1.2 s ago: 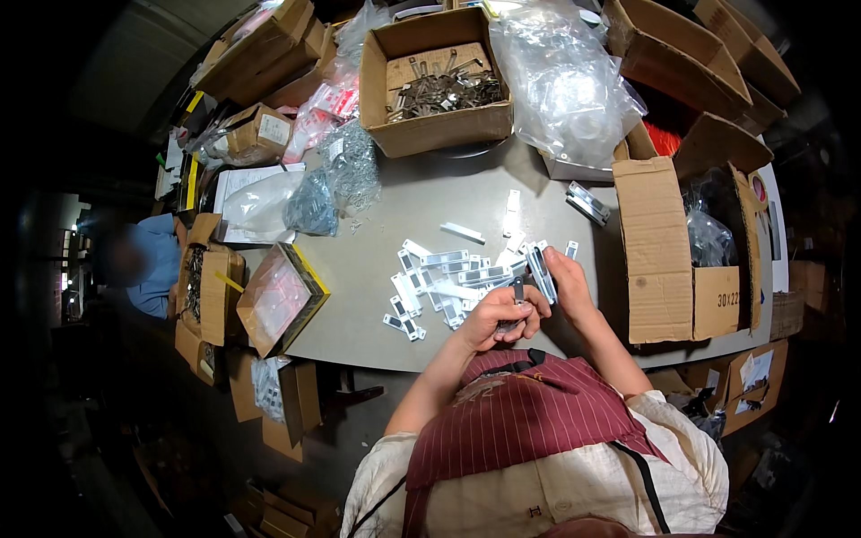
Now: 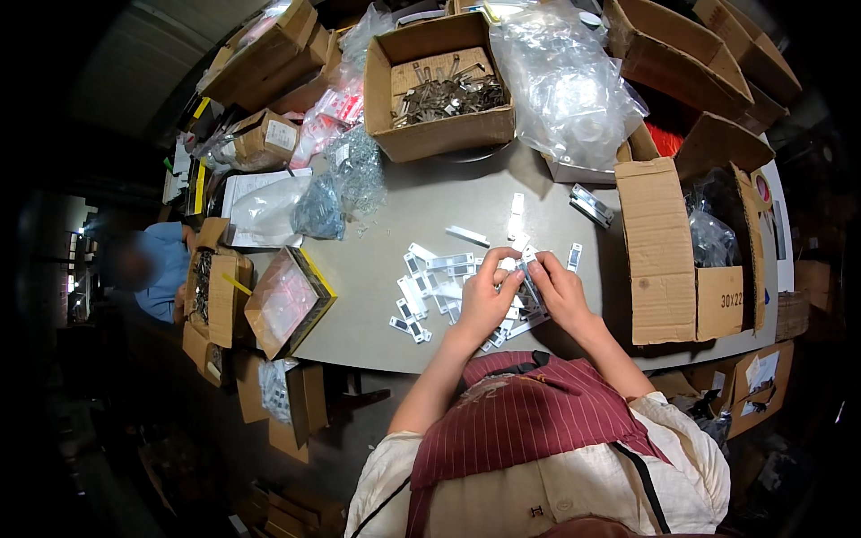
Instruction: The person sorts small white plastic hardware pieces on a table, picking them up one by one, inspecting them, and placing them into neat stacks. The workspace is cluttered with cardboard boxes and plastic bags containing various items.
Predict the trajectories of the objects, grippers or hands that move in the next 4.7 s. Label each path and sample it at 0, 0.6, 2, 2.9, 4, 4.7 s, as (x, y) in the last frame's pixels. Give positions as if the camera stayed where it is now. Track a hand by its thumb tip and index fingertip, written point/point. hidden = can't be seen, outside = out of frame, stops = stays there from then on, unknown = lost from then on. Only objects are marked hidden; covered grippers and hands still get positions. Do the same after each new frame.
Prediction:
stack of white plastic pieces: (531, 280) (534, 281) (544, 274) (570, 247) (561, 254) (565, 240)
left hand: (519, 273)/(515, 257) (527, 285)/(510, 278) (527, 259)/(517, 257) (513, 263)/(517, 270) (551, 272)/(547, 293) (511, 329)/(516, 341)
right hand: (535, 267)/(533, 265) (540, 270)/(540, 278) (551, 253)/(533, 265) (583, 230)/(566, 230) (556, 250)/(555, 251) (562, 233)/(576, 228)

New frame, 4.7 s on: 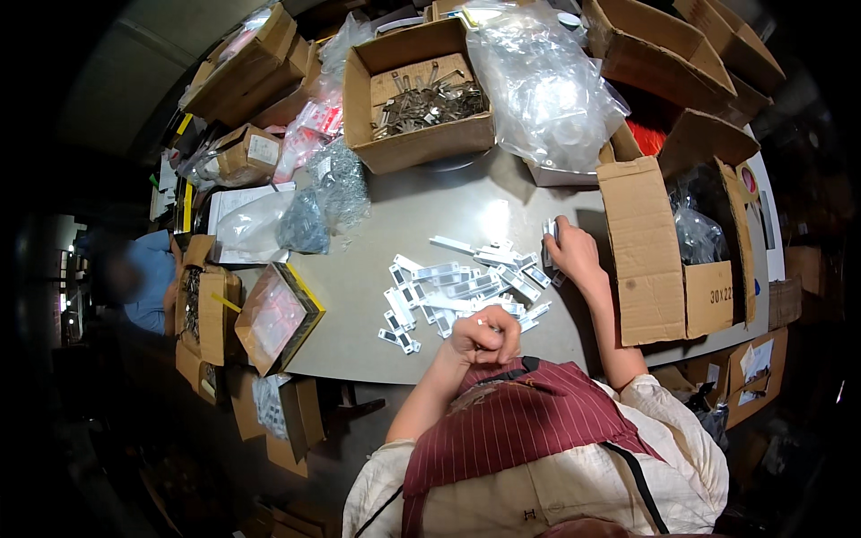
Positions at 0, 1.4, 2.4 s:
stack of white plastic pieces: (550, 243) (533, 273) (531, 294)
left hand: (500, 336)/(506, 348) (527, 287)/(523, 310) (532, 335)/(537, 331)
right hand: (547, 237)/(562, 231) (536, 255)/(526, 247) (530, 282)/(517, 276)

